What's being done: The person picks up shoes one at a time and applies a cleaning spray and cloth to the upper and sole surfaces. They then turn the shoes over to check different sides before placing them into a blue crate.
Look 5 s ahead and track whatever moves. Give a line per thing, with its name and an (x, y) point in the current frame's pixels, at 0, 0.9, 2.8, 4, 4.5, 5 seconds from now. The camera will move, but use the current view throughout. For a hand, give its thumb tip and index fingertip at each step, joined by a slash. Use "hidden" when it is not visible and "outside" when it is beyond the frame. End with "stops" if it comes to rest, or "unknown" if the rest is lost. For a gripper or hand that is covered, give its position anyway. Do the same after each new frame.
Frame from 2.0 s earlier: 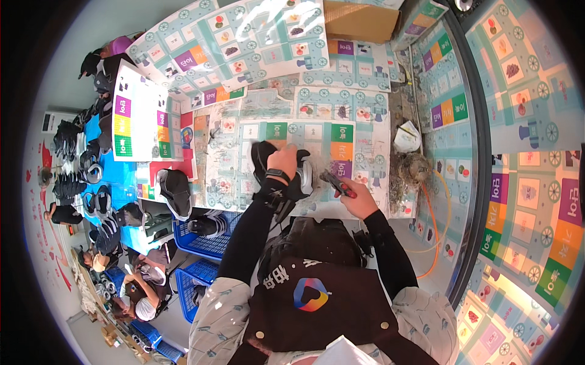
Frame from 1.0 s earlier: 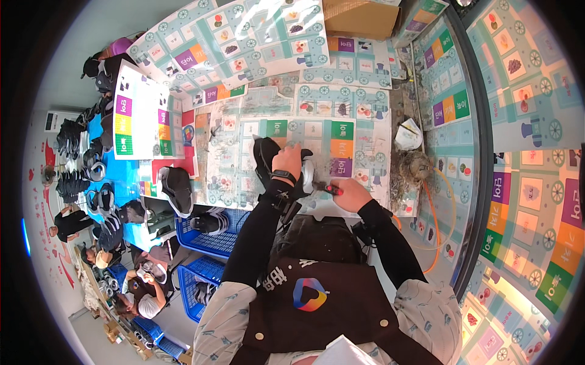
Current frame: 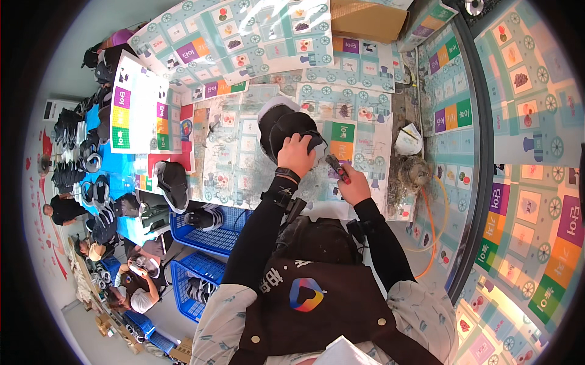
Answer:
black and gray shoe upper: (289, 130) (281, 164) (269, 181) (271, 153) stops
red-handled spray gun: (337, 168) (329, 184) (354, 171) (363, 162) (320, 175) (327, 177)
left hand: (312, 148)/(310, 136) (292, 186)/(287, 178) (234, 188)/(235, 182) (257, 147)/(254, 155) (257, 151)/(255, 154) (258, 153)/(254, 157)
right hand: (342, 180)/(340, 166) (334, 192)/(329, 180) (287, 147)/(298, 151) (359, 170)/(364, 163) (316, 181)/(317, 175) (328, 181)/(327, 175)

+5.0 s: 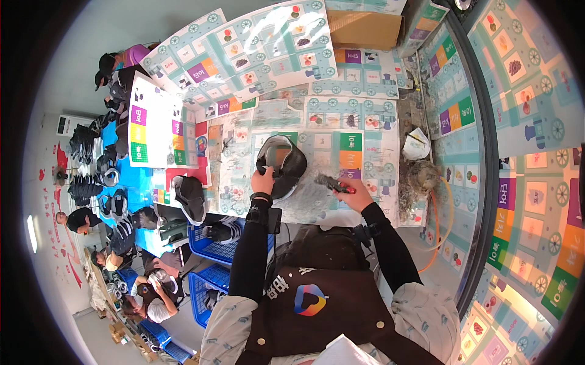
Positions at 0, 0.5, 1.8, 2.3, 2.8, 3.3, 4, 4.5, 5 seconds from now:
black and gray shoe upper: (282, 167) (281, 158) (276, 151) (284, 157) (284, 149) (288, 157) (279, 151) (246, 221) (259, 279)
red-handled spray gun: (335, 185) (353, 182) (350, 187) (343, 206) (353, 191) (344, 200) (337, 199) (366, 164) (353, 177)
left hand: (270, 166)/(267, 171) (260, 151)/(256, 149) (262, 143)/(262, 136) (275, 149)/(277, 143) (270, 144)/(274, 138) (277, 154)/(284, 149) (276, 156)/(275, 149) (226, 253)/(223, 253) (244, 307)/(242, 303)
right hand: (338, 190)/(336, 184) (353, 194)/(351, 181) (349, 199)/(348, 186) (344, 211)/(342, 203) (352, 199)/(350, 191) (346, 205)/(345, 200) (346, 206)/(346, 200) (363, 138)/(369, 132) (279, 179)/(278, 169)

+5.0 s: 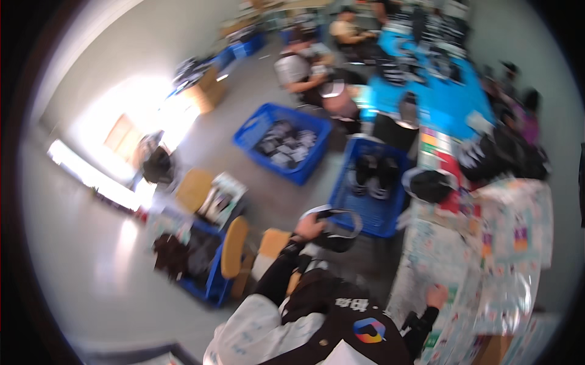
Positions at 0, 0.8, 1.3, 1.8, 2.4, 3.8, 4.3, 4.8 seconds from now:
black and gray shoe upper: (333, 228) (374, 211) (409, 94) (407, 109) stops
black and gray shoe upper: (430, 185) (430, 185) (430, 185) (430, 185) (428, 184) (434, 221) (432, 247) (423, 262)
left hand: (324, 221)/(322, 214) (377, 205)/(377, 206) (428, 86)/(432, 86) (431, 147)/(432, 143) (422, 197)/(431, 185) (448, 203)/(452, 207) (450, 230)/(453, 229) (447, 244)/(446, 243)
right hand: (429, 284)/(435, 284) (422, 314)/(425, 314) (423, 304)/(426, 305) (422, 293)/(424, 296) (426, 293)/(429, 296) (452, 230)/(466, 220) (446, 263)/(452, 263) (440, 282)/(437, 284)

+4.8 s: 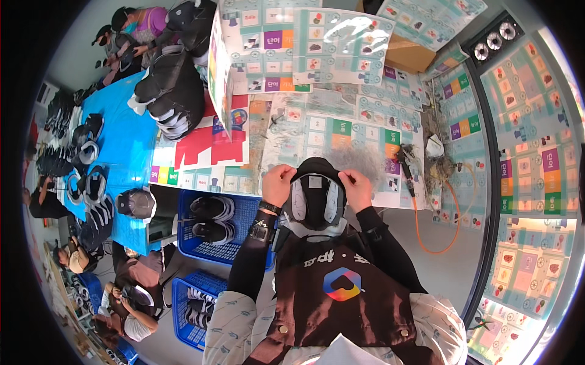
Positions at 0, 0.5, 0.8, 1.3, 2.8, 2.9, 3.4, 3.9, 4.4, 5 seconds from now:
red-handled spray gun: (406, 164) (406, 164) (406, 164) (406, 164) (393, 179) (392, 181) (400, 169) (391, 184) (411, 169) (397, 168)
black and gray shoe upper: (316, 196) (355, 190) (349, 168) (357, 149) (346, 164) (346, 165) (347, 164) (338, 166) (364, 148) (351, 154)
left hand: (294, 169)/(292, 168) (327, 151)/(331, 154) (306, 154)/(304, 143) (319, 152)/(318, 145) (332, 152)/(324, 145) (332, 152)/(323, 145) (334, 149)/(324, 149) (325, 152)/(315, 154) (343, 139)/(346, 138) (337, 143)/(332, 139)
right hand: (340, 172)/(342, 172) (370, 165)/(370, 148) (390, 144)/(390, 134) (379, 165)/(377, 164) (395, 183)/(393, 179) (395, 185)/(393, 181) (399, 178)/(396, 174) (393, 187)/(389, 184) (409, 181)/(406, 171) (396, 176)/(393, 169)

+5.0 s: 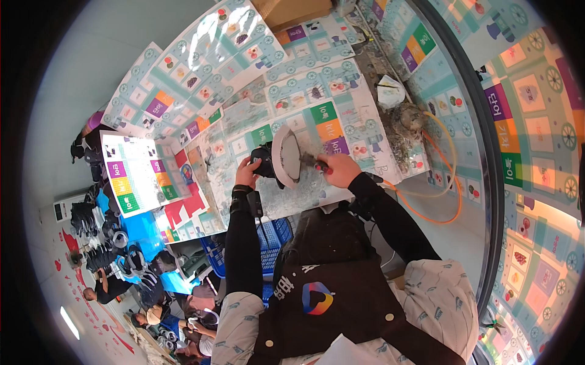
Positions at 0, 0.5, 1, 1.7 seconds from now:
red-handled spray gun: (315, 163) (315, 168) (323, 175) (314, 182)
black and gray shoe upper: (279, 158) (280, 157) (278, 178) (283, 182)
left hand: (258, 156)/(256, 152) (258, 155)/(257, 145) (259, 156)/(257, 160) (262, 161)/(260, 165)
right hand: (325, 169)/(321, 161) (328, 172)/(322, 166) (331, 180)/(326, 173) (325, 184)/(320, 179)

